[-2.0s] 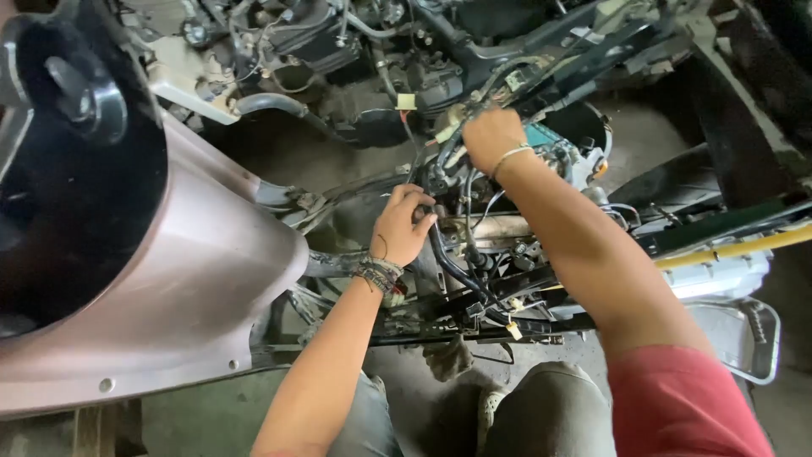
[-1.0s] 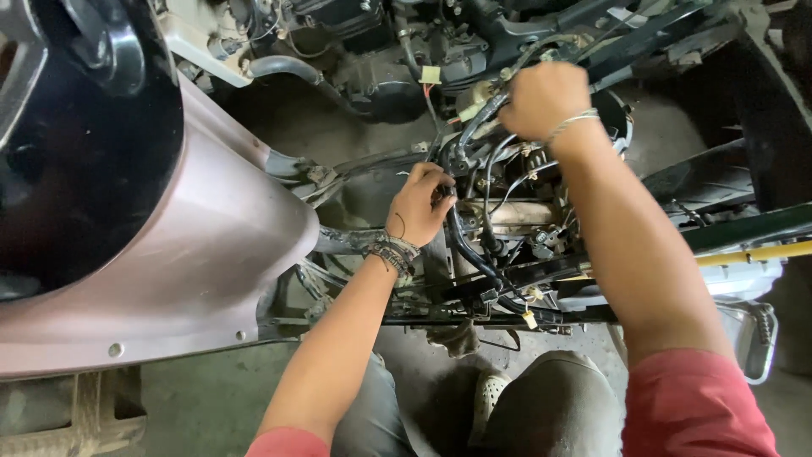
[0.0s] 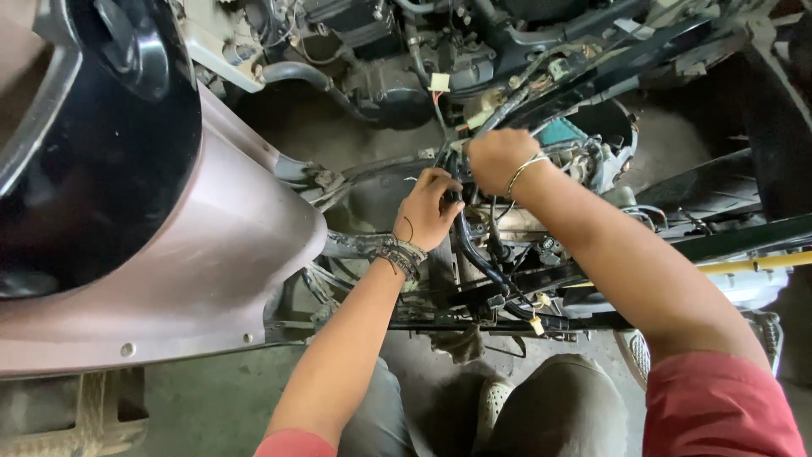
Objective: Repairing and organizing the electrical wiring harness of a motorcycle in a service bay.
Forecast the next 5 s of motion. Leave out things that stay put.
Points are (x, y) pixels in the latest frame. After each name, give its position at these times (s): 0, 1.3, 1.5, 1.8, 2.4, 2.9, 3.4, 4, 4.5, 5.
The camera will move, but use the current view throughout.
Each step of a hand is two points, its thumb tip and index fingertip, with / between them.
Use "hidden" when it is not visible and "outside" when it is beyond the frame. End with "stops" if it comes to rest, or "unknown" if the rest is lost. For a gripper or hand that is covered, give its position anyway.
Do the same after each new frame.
cream cleaning toothbrush: hidden (470, 193) (483, 222) (495, 226) (492, 218) (487, 219) (605, 155) hidden hidden (544, 197)
small black electrical connector: (452, 197) (443, 217) (446, 224) (446, 224) (445, 224) (444, 224) (443, 222) (458, 209) (463, 207) (462, 215)
left hand: (460, 199)/(458, 189) (458, 222)/(449, 204) (460, 233)/(448, 210) (463, 233)/(450, 207) (461, 236)/(448, 205) (460, 237)/(449, 207) (461, 235)/(452, 206) (473, 213)/(471, 188) (472, 210)/(475, 191) (470, 220)/(472, 200)
right hand: (480, 166)/(486, 167) (479, 206)/(466, 197) (490, 227)/(477, 220) (515, 240)/(502, 231) (518, 237)/(507, 231) (508, 240)/(504, 243) (619, 186)/(622, 163) (569, 182)/(561, 172) (541, 206)/(533, 206) (567, 196)/(563, 199)

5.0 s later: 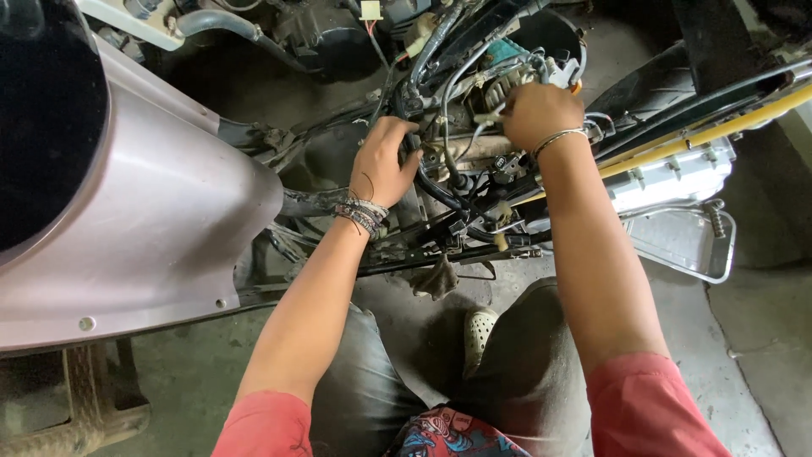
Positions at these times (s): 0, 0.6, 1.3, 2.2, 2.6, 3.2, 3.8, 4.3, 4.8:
cream cleaning toothbrush: (492, 118) (524, 70) (526, 48) (518, 57) stops
dusty component with metal mounting bracket: (469, 86) (480, 83) (475, 81) (453, 85) (462, 91) (476, 80) (460, 80) (428, 110) (440, 85)
left hand: (418, 149)/(417, 127) (462, 112)/(459, 114) (468, 112)/(459, 119) (420, 42)/(419, 32) (444, 93)/(445, 89) (460, 110)/(451, 111) (444, 78)/(446, 73) (404, 98)/(421, 102) (418, 87)/(423, 87)
right hand: (513, 113)/(511, 118) (537, 86)/(536, 80) (536, 72)/(534, 62) (533, 73)/(533, 66) (526, 79)/(528, 70) (524, 76)/(526, 69) (530, 63)/(535, 62) stops

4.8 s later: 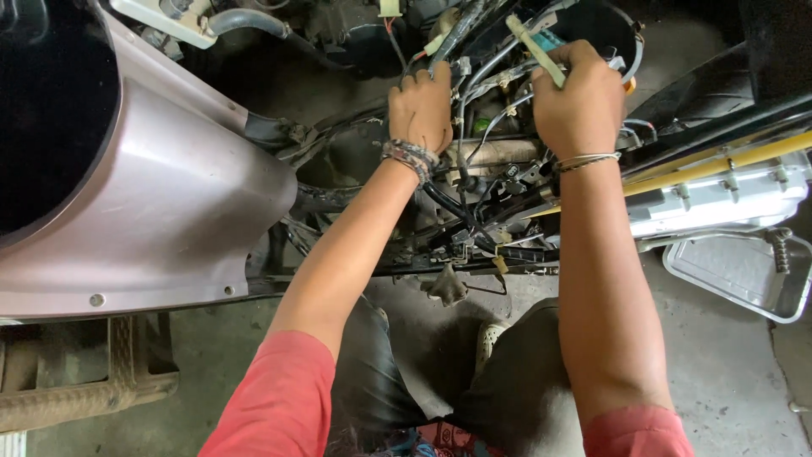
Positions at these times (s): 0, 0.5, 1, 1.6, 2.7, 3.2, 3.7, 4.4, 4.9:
cream cleaning toothbrush: (537, 51) (522, 53) (472, 73) (444, 104) (428, 95) (453, 86) (456, 87) (458, 97) (445, 96)
dusty component with metal mounting bracket: (453, 84) (443, 100) (449, 105) (445, 99) (446, 93) (441, 93) (444, 97) (443, 99) (439, 103)
left hand: (431, 85)/(435, 86) (446, 88)/(450, 77) (438, 104)/(440, 75) (437, 105)/(435, 77) (428, 100)/(421, 69) (434, 105)/(424, 67) (433, 101)/(424, 68) (427, 104)/(422, 70) (425, 105)/(420, 71)
right hand: (540, 67)/(550, 62) (532, 74)/(535, 57) (486, 107)/(483, 86) (462, 148)/(456, 115) (440, 126)/(424, 102) (463, 118)/(446, 86) (470, 116)/(454, 83) (460, 125)/(451, 101) (449, 128)/(437, 97)

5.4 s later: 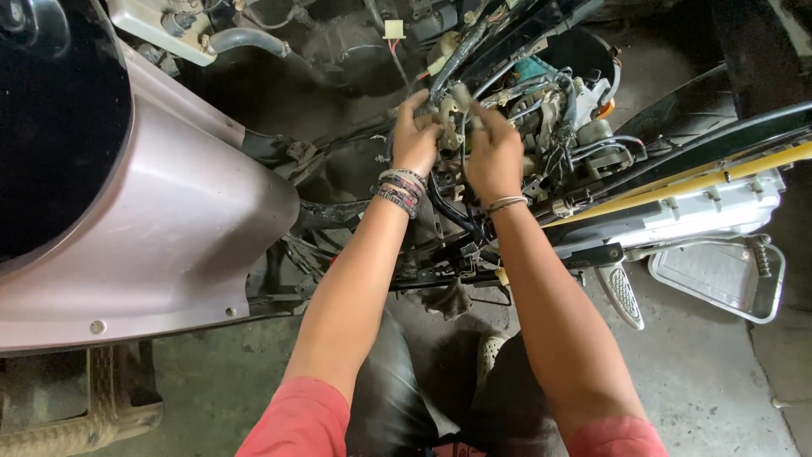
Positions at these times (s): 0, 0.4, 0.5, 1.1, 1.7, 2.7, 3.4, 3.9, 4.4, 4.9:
cream cleaning toothbrush: (469, 108) (469, 108) (465, 118) (473, 110) (467, 112) (446, 115) (451, 118) (462, 118) (461, 119) (469, 97)
right hand: (479, 134)/(467, 106) (470, 144)/(456, 119) (470, 150)/(457, 126) (486, 138)/(471, 107) (480, 135)/(468, 110) (460, 138)/(448, 111) (468, 138)/(451, 113) (471, 146)/(462, 111) (465, 149)/(453, 116) (481, 131)/(468, 100)

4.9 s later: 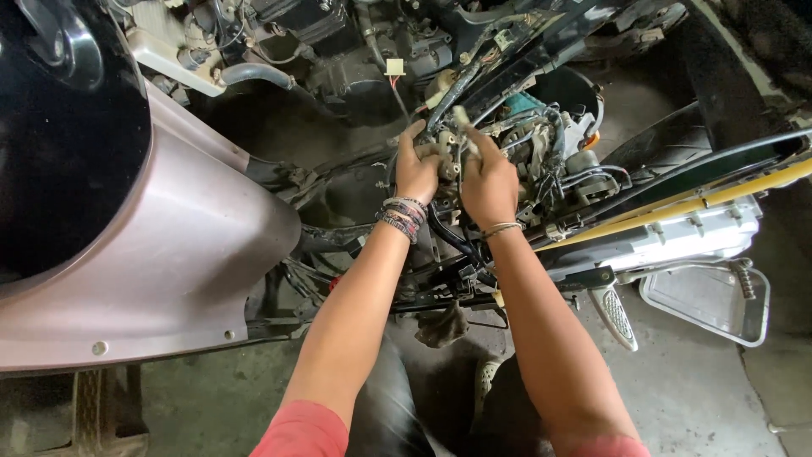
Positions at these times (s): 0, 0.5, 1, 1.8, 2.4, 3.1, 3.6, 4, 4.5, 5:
cream cleaning toothbrush: (466, 128) (454, 152) (458, 154) (464, 166) (455, 166) (457, 160) (474, 169) (455, 157) (466, 165) (462, 154)
right hand: (477, 159)/(465, 130) (473, 171)/(454, 150) (463, 181)/(449, 150) (468, 201)/(458, 170) (471, 202)/(453, 174) (472, 200)/(461, 168) (479, 204)/(472, 179) (472, 196)/(458, 164) (469, 204)/(463, 180) (476, 181)/(465, 156)

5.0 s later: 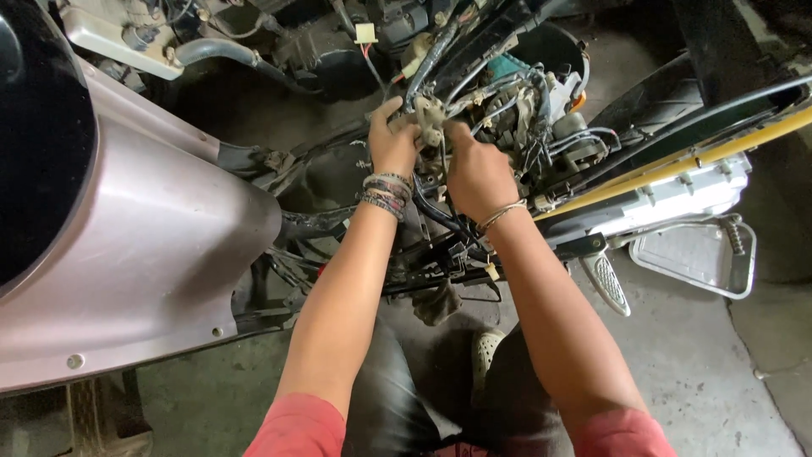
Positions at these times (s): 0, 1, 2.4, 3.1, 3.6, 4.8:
cream cleaning toothbrush: (444, 126) (440, 123) (440, 114) (429, 114) (435, 108) (440, 108)
right hand: (460, 155)/(447, 128) (449, 155)/(436, 130) (453, 154)/(439, 127) (444, 148)/(432, 121) (449, 146)/(439, 117) (454, 146)/(445, 117)

